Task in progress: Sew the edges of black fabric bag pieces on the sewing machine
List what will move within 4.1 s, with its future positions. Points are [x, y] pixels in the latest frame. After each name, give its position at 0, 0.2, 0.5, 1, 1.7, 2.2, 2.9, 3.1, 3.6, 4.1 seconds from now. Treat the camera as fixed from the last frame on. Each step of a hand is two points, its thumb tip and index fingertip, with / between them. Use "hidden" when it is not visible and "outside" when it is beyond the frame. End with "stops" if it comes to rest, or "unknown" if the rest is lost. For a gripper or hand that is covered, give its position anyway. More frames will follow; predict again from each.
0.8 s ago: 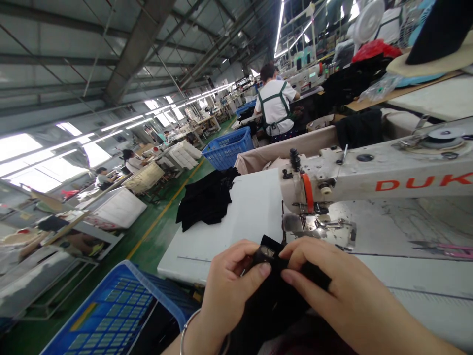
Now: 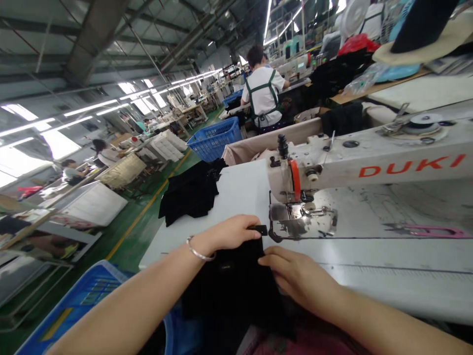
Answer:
black fabric bag piece with zipper: [231, 281] [251, 245] [259, 237] [259, 235] stops
left hand: [261, 236]/[261, 236] [276, 212]/[275, 208] [286, 212]/[287, 210] [287, 222]/[294, 216] [286, 220]/[294, 217] [282, 259]/[295, 242] [267, 242]/[275, 230] [268, 245]/[277, 232] [287, 263]/[299, 252] [289, 262]/[306, 247]
right hand: [279, 270]/[258, 264] [286, 236]/[279, 236] [303, 231]/[291, 229] [304, 235]/[291, 231] [301, 235]/[290, 232] [313, 222]/[312, 216] [307, 268]/[298, 265] [310, 276]/[305, 278] [315, 277]/[303, 278] [314, 275]/[307, 280]

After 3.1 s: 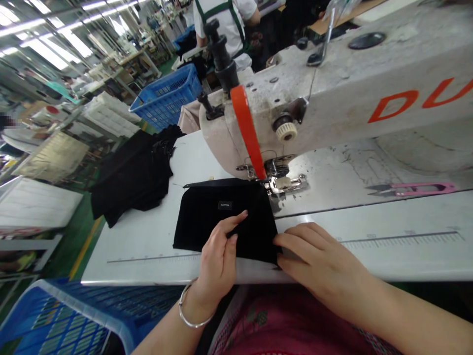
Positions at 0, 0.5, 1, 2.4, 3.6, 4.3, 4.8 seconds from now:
black fabric bag piece with zipper: [225, 219] [225, 218] [225, 219] [223, 204] [216, 167] [207, 184] [205, 218]
left hand: [234, 237]/[243, 219] [258, 252]/[272, 237] [262, 249]/[280, 228] [265, 242]/[276, 241] [255, 187]/[261, 189] [257, 192]/[263, 191] [252, 197]/[260, 188]
right hand: [284, 265]/[279, 267] [290, 266]/[277, 268] [289, 263]/[281, 269] [292, 251]/[282, 250] [277, 208]/[270, 198] stops

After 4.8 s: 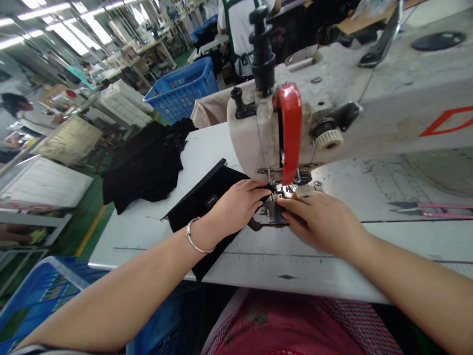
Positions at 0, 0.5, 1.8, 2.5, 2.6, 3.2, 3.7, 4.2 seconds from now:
black fabric bag piece with zipper: [213, 215] [254, 274] [242, 250] [247, 256] [248, 256] [246, 253] [246, 246] [245, 214]
left hand: [262, 199]/[272, 191] [262, 213]/[279, 202] [229, 300]/[245, 277] [282, 342]/[299, 335] [281, 341]/[299, 337] [287, 345]/[295, 335] [287, 332]/[293, 325] [283, 283]/[288, 280]
right hand: [287, 213]/[279, 202] [289, 218]/[278, 210] [278, 237]/[274, 221] [292, 348]/outside [293, 349]/outside [298, 342]/outside [324, 351]/[294, 327] [306, 291]/[289, 280]

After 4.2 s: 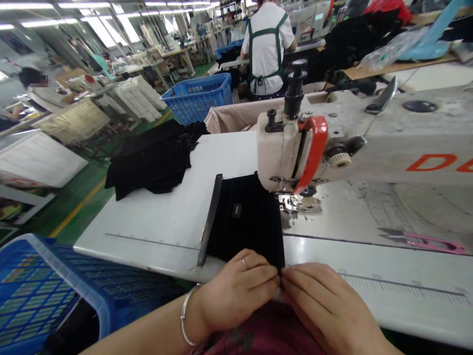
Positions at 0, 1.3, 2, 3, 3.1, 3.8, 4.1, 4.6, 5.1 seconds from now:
black fabric bag piece with zipper: [246, 219] [243, 166] [236, 176] [232, 246] [233, 249] [237, 244] [235, 235] [233, 207] [239, 187]
left hand: [275, 291]/[280, 288] [271, 196]/[275, 201] [267, 202]/[274, 203] [274, 231]/[283, 217] [274, 230]/[283, 215] [288, 298]/[288, 263] [286, 289]/[287, 256] [278, 242]/[282, 221] [263, 223]/[270, 211]
right hand: [297, 300]/[281, 287] [288, 223]/[281, 213] [287, 222]/[279, 214] [288, 228]/[280, 222] [289, 228]/[280, 222] unknown

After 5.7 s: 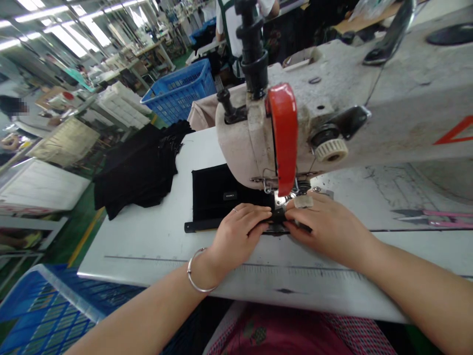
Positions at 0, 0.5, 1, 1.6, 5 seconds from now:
black fabric bag piece with zipper: [231, 197] [230, 198] [229, 197] [227, 183] hidden
left hand: [268, 224]/[276, 216] [272, 227]/[275, 223] [272, 221]/[276, 224] [268, 201]/[272, 203] unknown
right hand: [290, 220]/[288, 223] [290, 226]/[281, 223] [290, 227]/[283, 225] [290, 213]/[279, 204] unknown

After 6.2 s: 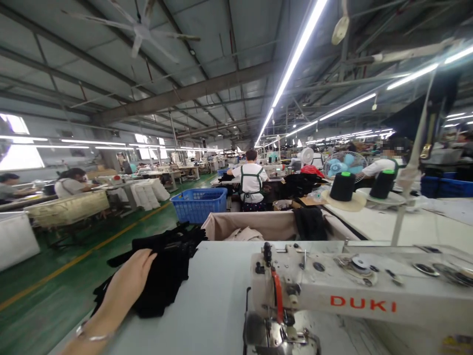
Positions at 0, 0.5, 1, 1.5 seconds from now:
black fabric bag piece with zipper: [152, 274] [179, 314] outside outside

